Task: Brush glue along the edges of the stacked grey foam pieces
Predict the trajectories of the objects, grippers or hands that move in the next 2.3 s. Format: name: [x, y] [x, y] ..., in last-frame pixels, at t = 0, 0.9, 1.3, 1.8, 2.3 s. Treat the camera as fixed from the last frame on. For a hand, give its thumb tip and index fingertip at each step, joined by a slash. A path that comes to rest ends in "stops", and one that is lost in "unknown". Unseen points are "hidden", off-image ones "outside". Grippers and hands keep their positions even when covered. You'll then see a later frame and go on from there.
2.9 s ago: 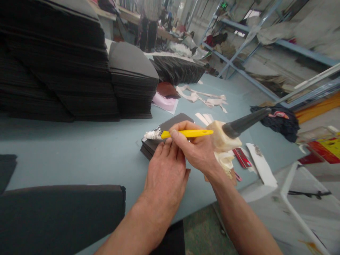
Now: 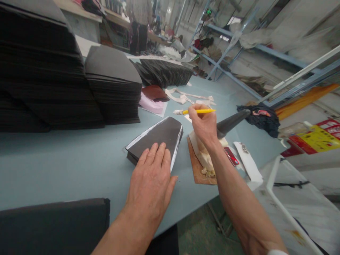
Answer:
yellow-handled glue brush: [193, 112] [225, 168] [219, 177] [218, 181] [221, 187]
left hand: [170, 172]/[168, 150] [158, 171]/[160, 151] [160, 167]/[159, 151] [163, 165]/[158, 151] [165, 163]/[159, 151]
right hand: [189, 108]/[188, 111] [228, 162]/[221, 165] [223, 172]/[216, 175] [222, 176]/[214, 180] [227, 181]/[218, 185]

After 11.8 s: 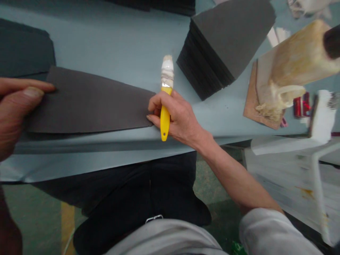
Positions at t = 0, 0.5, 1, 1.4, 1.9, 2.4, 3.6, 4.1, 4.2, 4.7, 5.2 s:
yellow-handled glue brush: [166, 98] [168, 101] [169, 102] [169, 102] [168, 103] [167, 104] [165, 107] [147, 108] [148, 108] [147, 112] [146, 114]
grey foam piece: [90, 103] [107, 106] [108, 105] [107, 105] [109, 107] [111, 107] [117, 108] [112, 109] [112, 109] [111, 111] [111, 111]
right hand: [150, 119]/[151, 116] [152, 120]/[151, 116] [152, 121]/[153, 113] [152, 120]/[153, 113] [152, 120]/[151, 115] [151, 116]/[149, 118] [149, 115]/[149, 118] [131, 116]/[130, 118] [132, 116]/[132, 119] stops

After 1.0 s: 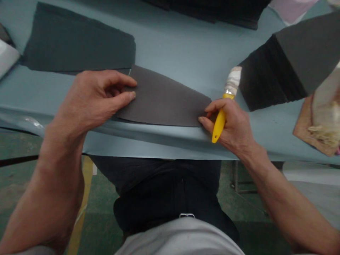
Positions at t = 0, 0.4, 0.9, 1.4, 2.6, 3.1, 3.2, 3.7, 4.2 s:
yellow-handled glue brush: [226, 104] [226, 105] [226, 105] [222, 106] [219, 108] [200, 107] [200, 107] [203, 111] [199, 112]
left hand: [135, 96]/[137, 85] [135, 98]/[137, 88] [133, 98]/[136, 89] [132, 97]/[133, 90] [161, 97]/[156, 88] [159, 97]/[157, 89] [157, 97]/[157, 89] [147, 95]/[152, 89] [147, 95]/[150, 81]
right hand: [200, 120]/[205, 113] [201, 119]/[205, 113] [201, 118]/[204, 114] [202, 115]/[200, 116] [201, 114]/[200, 116] [183, 112]/[181, 114] [185, 112]/[182, 115] stops

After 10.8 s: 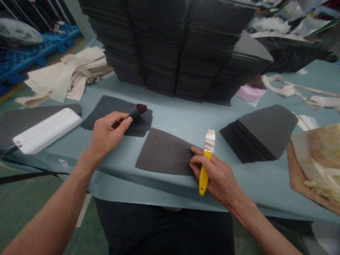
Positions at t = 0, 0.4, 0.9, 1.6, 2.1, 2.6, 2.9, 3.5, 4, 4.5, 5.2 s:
yellow-handled glue brush: [207, 161] [208, 158] [217, 162] [218, 164] [216, 165] [219, 168] [227, 165] [233, 152] [230, 152] [229, 154] [228, 155]
dark green fabric piece: [115, 112] [153, 155] [170, 162] [170, 162] [173, 166] [175, 165] [175, 164] [174, 157] stops
left hand: [131, 119]/[131, 120] [170, 159]/[175, 152] [184, 177]/[182, 159] [132, 178]/[121, 175] [140, 171]/[126, 163] [140, 164]/[131, 170] [140, 161]/[130, 162] [145, 145]/[142, 147] [146, 148]/[142, 152] [145, 149]/[139, 153] [147, 151]/[139, 155]
right hand: [193, 163]/[192, 164] [194, 160]/[192, 160] [200, 161]/[199, 157] [200, 163]/[203, 163] [202, 165]/[202, 169] [206, 168]/[204, 169] [210, 165]/[210, 167] [211, 153]/[217, 154] [211, 154]/[216, 155] [210, 155]/[215, 156] [209, 156]/[216, 158]

